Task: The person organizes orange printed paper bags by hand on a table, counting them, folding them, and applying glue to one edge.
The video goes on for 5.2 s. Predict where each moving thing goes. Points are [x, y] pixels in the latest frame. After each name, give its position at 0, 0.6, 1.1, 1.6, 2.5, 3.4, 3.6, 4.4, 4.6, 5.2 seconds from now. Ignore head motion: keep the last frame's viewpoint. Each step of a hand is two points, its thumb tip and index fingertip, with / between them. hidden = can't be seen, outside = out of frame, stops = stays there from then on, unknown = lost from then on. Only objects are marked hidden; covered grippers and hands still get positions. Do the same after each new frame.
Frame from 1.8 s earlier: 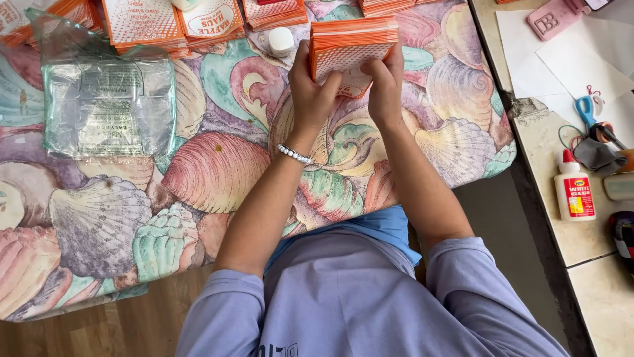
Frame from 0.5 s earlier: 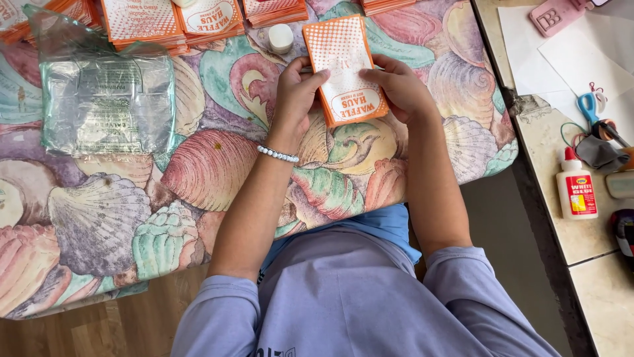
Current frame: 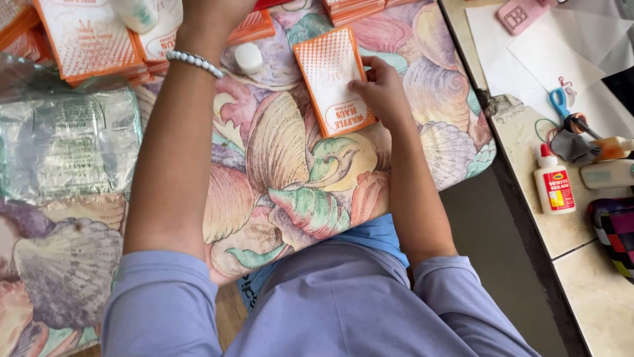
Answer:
stack of orange printed paper bags: [334, 81] [326, 83] [326, 83] [326, 83] [343, 86] [338, 88] [342, 88] [359, 84] [327, 78] [321, 89]
small white-lidded jar: [249, 59] [249, 59] [249, 60] [249, 55] [205, 82] stops
left hand: outside [221, 40]/[215, 16] [257, 71]/[239, 40] [265, 64]/[242, 41] [326, 72]/[310, 38] [329, 74]/[330, 17] [334, 79]/[322, 15] [320, 68]/[319, 52] [291, 87]/[282, 73] [295, 90]/[288, 86]
right hand: [351, 83]/[351, 66] [303, 11]/[296, 10] [333, 1]/[320, 1] unknown

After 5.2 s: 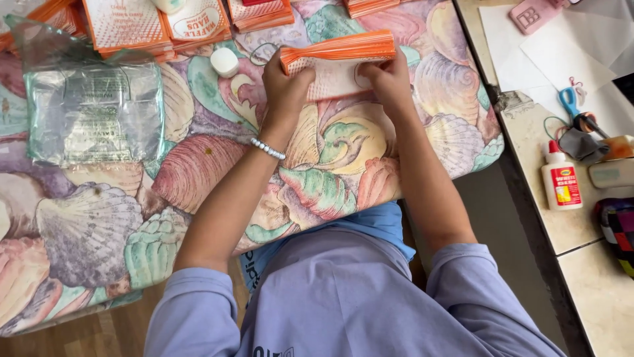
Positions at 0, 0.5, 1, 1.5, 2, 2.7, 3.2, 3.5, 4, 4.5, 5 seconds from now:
stack of orange printed paper bags: [337, 65] [343, 89] [337, 97] [338, 99] [327, 99] [333, 91] [330, 97] [330, 93] [335, 93] [338, 95] [346, 96]
left hand: [311, 73]/[304, 67] [327, 137]/[323, 47] [323, 140]/[324, 50] [318, 142]/[326, 51] [309, 142]/[318, 49] [306, 138]/[303, 43] [314, 98]/[275, 66] [314, 84]/[294, 56] [304, 87]/[282, 50] [309, 99]/[273, 60] [324, 137]/[349, 54]
right hand: [365, 71]/[369, 52] [366, 91]/[386, 43] [358, 132]/[324, 41] [365, 129]/[326, 43] [328, 131]/[318, 98] [332, 107]/[337, 108] [341, 92]/[331, 81] [345, 85]/[336, 62] [359, 65]/[358, 30] [491, 28]/[484, 46] [410, 111]/[419, 115]

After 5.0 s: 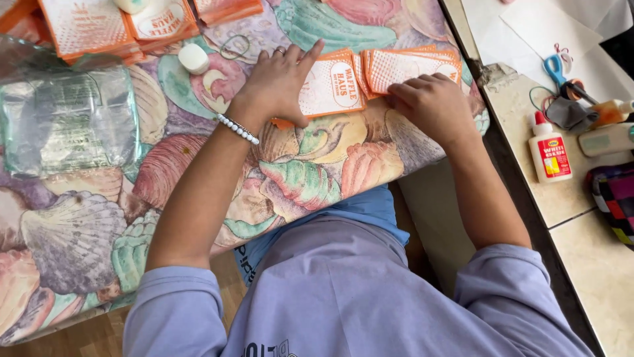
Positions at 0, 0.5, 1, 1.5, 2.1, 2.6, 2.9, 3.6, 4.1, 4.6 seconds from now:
stack of orange printed paper bags: [322, 87] [314, 97] [310, 105] [411, 82] [411, 72] [298, 49] [300, 56] [294, 59] [296, 78] [297, 80]
left hand: [304, 131]/[321, 44] [299, 144]/[310, 56] [298, 154]/[301, 66] [383, 75]/[322, 10] [387, 77]/[365, 48] [272, 71]/[259, 35] [273, 77]/[248, 35] [268, 70]/[263, 61] [288, 134]/[273, 34] [281, 125]/[281, 28]
right hand: [387, 97]/[398, 101] [374, 99]/[382, 71] [318, 77]/[347, 29] [443, 75]/[504, 42] [436, 74]/[491, 48] [341, 52]/[341, 31] [333, 66]/[329, 12] [328, 58]/[329, 29] [325, 71]/[346, 3] [324, 111]/[281, 44]

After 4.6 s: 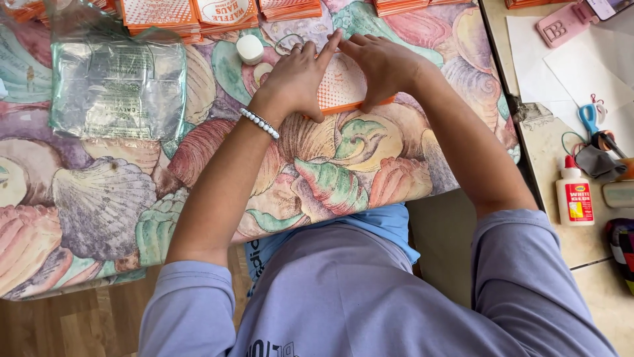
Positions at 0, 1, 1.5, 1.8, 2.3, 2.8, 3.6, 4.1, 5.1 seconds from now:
stack of orange printed paper bags: [343, 82] [357, 91] [356, 56] [364, 47] [367, 45] [366, 49] [365, 86] [361, 87] [352, 89]
left hand: [317, 123]/[339, 29] [316, 129]/[338, 45] [337, 89]/outside [348, 58]/[334, 20] [358, 56]/[353, 32] [352, 58]/[347, 50] [328, 129]/[352, 30] [331, 125]/[349, 28] [336, 129]/[346, 39]
right hand: [363, 116]/[334, 45] [333, 83]/[347, 86] [369, 50]/[360, 35] [363, 69]/[370, 44] [367, 67]/[381, 21] [372, 69]/[383, 58] [361, 74]/[355, 72] [368, 123]/[344, 44] [344, 100]/[338, 66]

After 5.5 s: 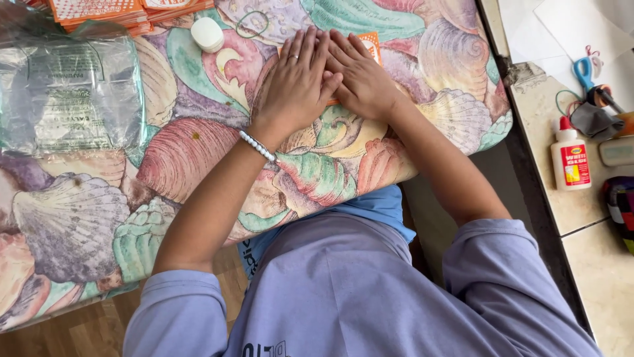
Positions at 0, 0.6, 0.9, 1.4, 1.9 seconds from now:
left hand: [343, 75]/[327, 30] [341, 80]/[325, 34] [332, 89]/[310, 38] [329, 96]/[304, 39] [330, 97]/[309, 36]
right hand: [330, 77]/[318, 40] [331, 81]/[323, 41] [328, 80]/[321, 41] [322, 59]/[319, 37] [321, 58]/[337, 51]

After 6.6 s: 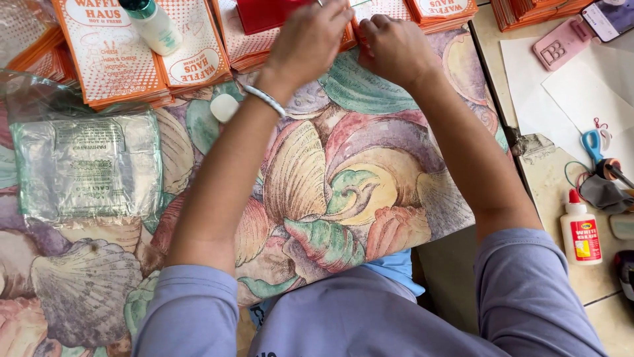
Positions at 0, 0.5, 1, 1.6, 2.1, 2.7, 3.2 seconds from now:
rubber-banded bundle of orange paper bags: [381, 14] [400, 20] [421, 27] [385, 126] [392, 159] [382, 179] [375, 187]
left hand: [332, 28]/[346, 14] [360, 59]/[354, 19] [359, 52]/[356, 17] [367, 122]/[368, 82] [380, 175]/[355, 148] [342, 176]/[350, 170] [319, 185]/[338, 176]

